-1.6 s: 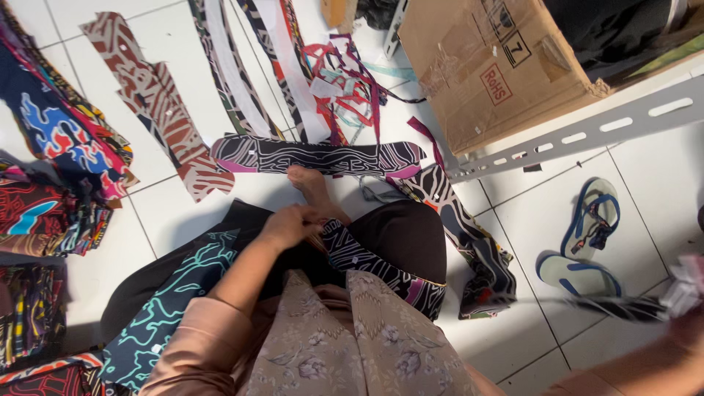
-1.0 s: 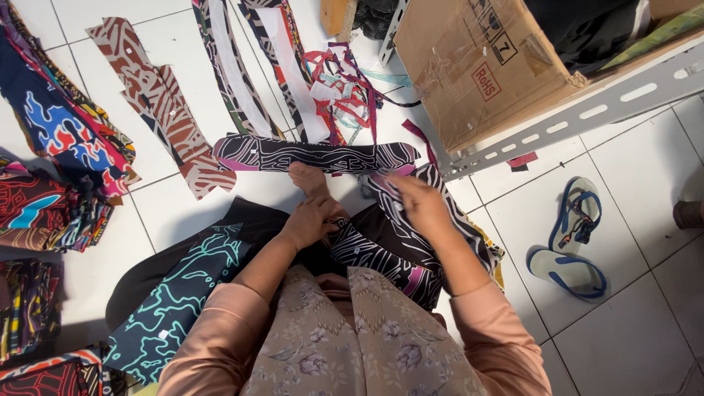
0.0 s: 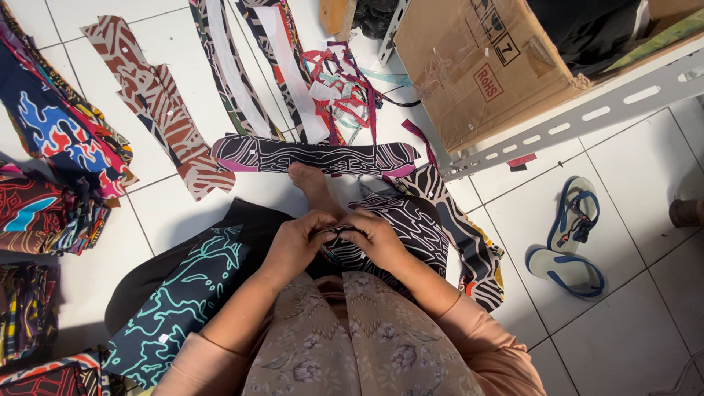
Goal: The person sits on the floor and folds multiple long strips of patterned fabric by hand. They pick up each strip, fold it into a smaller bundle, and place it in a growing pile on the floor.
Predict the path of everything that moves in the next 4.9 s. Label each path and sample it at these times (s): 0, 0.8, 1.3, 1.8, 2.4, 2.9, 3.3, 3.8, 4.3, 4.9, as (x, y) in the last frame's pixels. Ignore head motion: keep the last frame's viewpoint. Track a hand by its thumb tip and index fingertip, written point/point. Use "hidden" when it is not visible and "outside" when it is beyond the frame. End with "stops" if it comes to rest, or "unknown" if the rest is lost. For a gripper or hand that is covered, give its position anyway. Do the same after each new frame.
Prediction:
black-and-white fabric strip with purple band: (350, 249) (347, 247) (422, 289) (549, 315) (389, 227) (441, 221) (367, 205) (320, 241) (307, 237) (298, 234)
left hand: (333, 235)/(331, 220) (336, 237)/(322, 238) (326, 218)/(321, 215) (372, 196)/(365, 194) (361, 197)/(370, 203) (431, 189)/(425, 179) (292, 156)/(290, 149) (189, 223)/(194, 219) (183, 229)/(185, 225) (157, 230)/(156, 225)
right hand: (342, 238)/(345, 229) (346, 232)/(347, 225) (461, 279)/(456, 279) (657, 283)/(661, 281) (382, 202)/(381, 200) (440, 231)/(456, 225) (449, 247)/(448, 245) (461, 260)/(460, 242) (386, 246)/(390, 234) (358, 226)/(356, 214)

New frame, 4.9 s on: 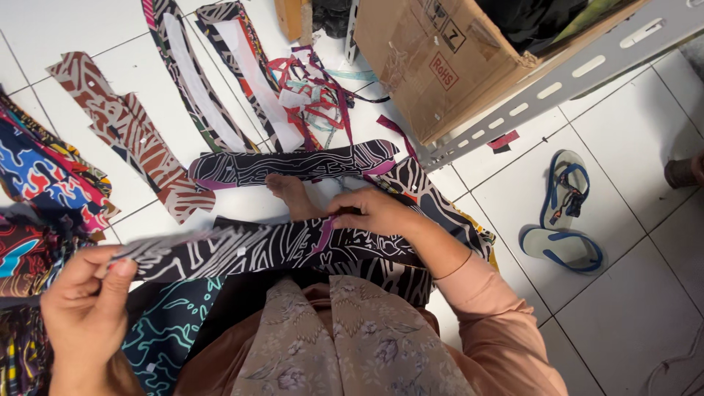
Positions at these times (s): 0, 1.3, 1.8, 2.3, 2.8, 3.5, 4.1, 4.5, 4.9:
black-and-white fabric strip with purple band: (275, 247) (100, 205) (114, 317) (198, 294) (196, 277) (167, 293) (14, 249) (103, 196) (95, 178)
navy fabric strip with teal pattern: hidden hidden hidden hidden hidden outside (334, 225) (339, 246) (339, 246)
left hand: (129, 263)/(129, 258) outside (81, 299)/(95, 292) (147, 292)/(155, 286) (162, 285)/(167, 279) (124, 301)/(131, 295) outside outside outside
right hand: (335, 231)/(333, 219) (234, 217)/(242, 195) outside outside outside outside (389, 271)/(348, 259) (228, 194)/(229, 176) (255, 202)/(245, 196)

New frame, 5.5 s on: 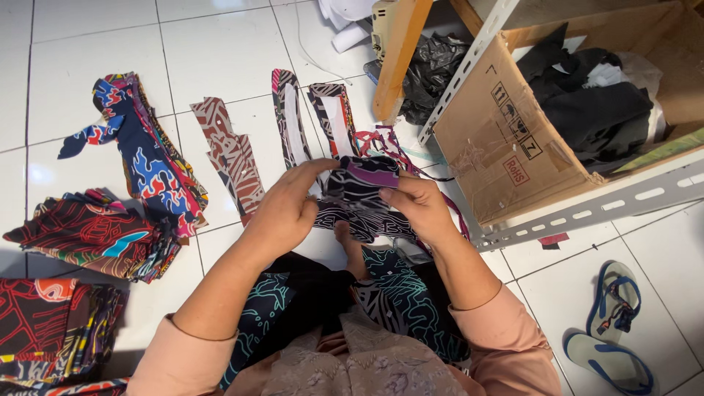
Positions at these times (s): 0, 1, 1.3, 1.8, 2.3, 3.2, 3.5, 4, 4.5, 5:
black-and-white fabric strip with purple band: (361, 185) (339, 190) (338, 185) (345, 181) (341, 214) (293, 181) stops
navy fabric strip with teal pattern: (259, 314) (259, 314) (259, 314) (259, 314) (259, 314) (249, 326) (252, 280) (313, 151) (321, 168) (313, 183)
navy fabric strip with teal pattern: (412, 299) (412, 299) (412, 299) (412, 299) (412, 299) (402, 282) (515, 201) (332, 136) (323, 180) (313, 196)
left hand: (315, 198)/(334, 164) (326, 175)/(337, 163) (325, 169)/(334, 158) (295, 158)/(294, 161) (292, 194)/(281, 193) (272, 299)/(272, 275) (252, 281)/(258, 260) (317, 135)/(308, 104) (319, 154)/(295, 139) (290, 158)/(309, 165)
right hand: (384, 195)/(376, 190) (353, 190)/(357, 170) (345, 194)/(356, 166) (383, 197)/(379, 191) (386, 214)/(398, 218) (398, 250)/(397, 244) (576, 172)/(585, 146) (354, 116)/(338, 108) (363, 136)/(338, 135) (328, 148)/(320, 152)

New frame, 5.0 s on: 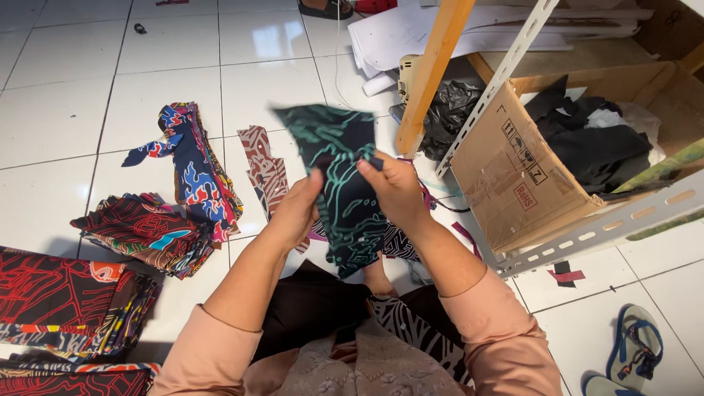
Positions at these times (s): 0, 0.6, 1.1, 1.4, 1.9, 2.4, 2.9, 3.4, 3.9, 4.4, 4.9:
black-and-white fabric strip with purple band: (396, 242) (396, 242) (396, 242) (396, 242) (396, 242) (396, 242) (396, 242) (396, 242) (319, 199) (331, 208) (236, 87)
black-and-white fabric strip with purple ends: (377, 235) (377, 235) (377, 235) (377, 235) (377, 235) (377, 235) (377, 235) (377, 235) (385, 225) (395, 231) (268, 99)
navy fabric strip with teal pattern: (343, 192) (296, 113) (338, 138) (342, 186) (264, 168) (268, 183) (275, 192) (270, 199) (260, 199) (252, 274) (252, 274)
navy fabric strip with teal pattern: (354, 187) (355, 226) (363, 111) (366, 188) (268, 166) (269, 182) (274, 189) (268, 194) (258, 192) stops
left hand: (327, 169)/(339, 179) (293, 107)/(306, 108) (339, 121)/(355, 114) (348, 226)/(343, 214) (284, 192)/(287, 192) (276, 198)/(279, 198) (284, 194)/(276, 178) (272, 207)/(258, 200) (270, 206)/(254, 193) (255, 211)/(246, 211) (309, 227)/(316, 214)
right hand: (361, 161)/(353, 165) (383, 211)/(383, 201) (349, 153)/(360, 142) (362, 119)/(389, 94) (275, 122)/(288, 97) (298, 199)/(303, 198) (294, 214)/(298, 206) (286, 230)/(294, 214) (357, 246)/(360, 227) (364, 248)/(365, 240) (314, 173)/(311, 155)

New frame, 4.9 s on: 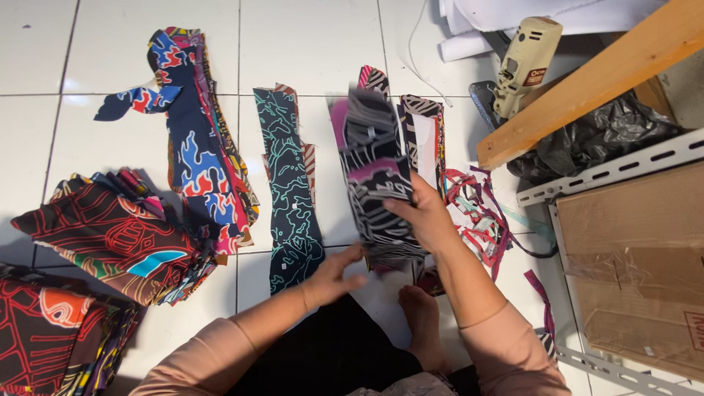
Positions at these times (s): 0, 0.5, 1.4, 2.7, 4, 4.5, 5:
black-and-white fabric strip with purple band: (380, 198) (282, 173) (292, 188) (302, 193) stops
black-and-white fabric strip with purple ends: (368, 126) (289, 259) (292, 267) (301, 273) stops
orange, black and white fabric strip: (425, 154) (425, 154) (425, 154) (499, 237) (476, 203) (540, 342) outside
curved patterned collar strip with white lining: (371, 156) (371, 156) (371, 156) (382, 165) stops
left hand: (361, 273)/(368, 248) (293, 227)/(296, 222) (281, 230)/(276, 223) (396, 277)/(386, 274) unknown
right hand: (384, 206)/(382, 177) (292, 175)/(303, 159) (305, 229)/(310, 222) (464, 303)/(466, 296) (456, 260)/(456, 255) (523, 316)/(524, 307) outside

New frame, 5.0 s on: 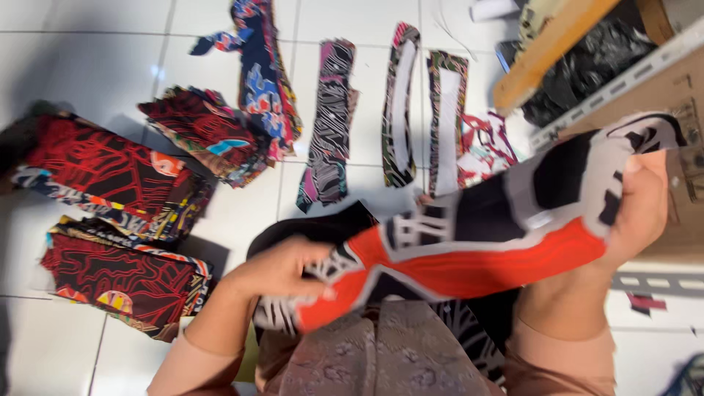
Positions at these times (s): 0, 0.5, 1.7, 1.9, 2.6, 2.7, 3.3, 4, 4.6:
orange, black and white fabric strip: (462, 247) (319, 249) (315, 244) (328, 241) (313, 245) (310, 245) (312, 244) (313, 240) (330, 247)
left hand: (329, 290)/(333, 263) (258, 264)/(245, 254) (250, 259)/(244, 250) (248, 245)/(240, 237) (232, 263)/(223, 251) (230, 263)/(221, 251) (230, 266)/(222, 256) (234, 263)/(225, 249) (238, 233)/(228, 222)
right hand: (596, 177)/(582, 166) (411, 196)/(416, 195) (403, 179)/(404, 177) (405, 178)/(406, 179) (400, 171)/(405, 164) (399, 170)/(403, 168) (398, 169)/(403, 167) (402, 162)/(403, 162) (403, 182)/(402, 181)

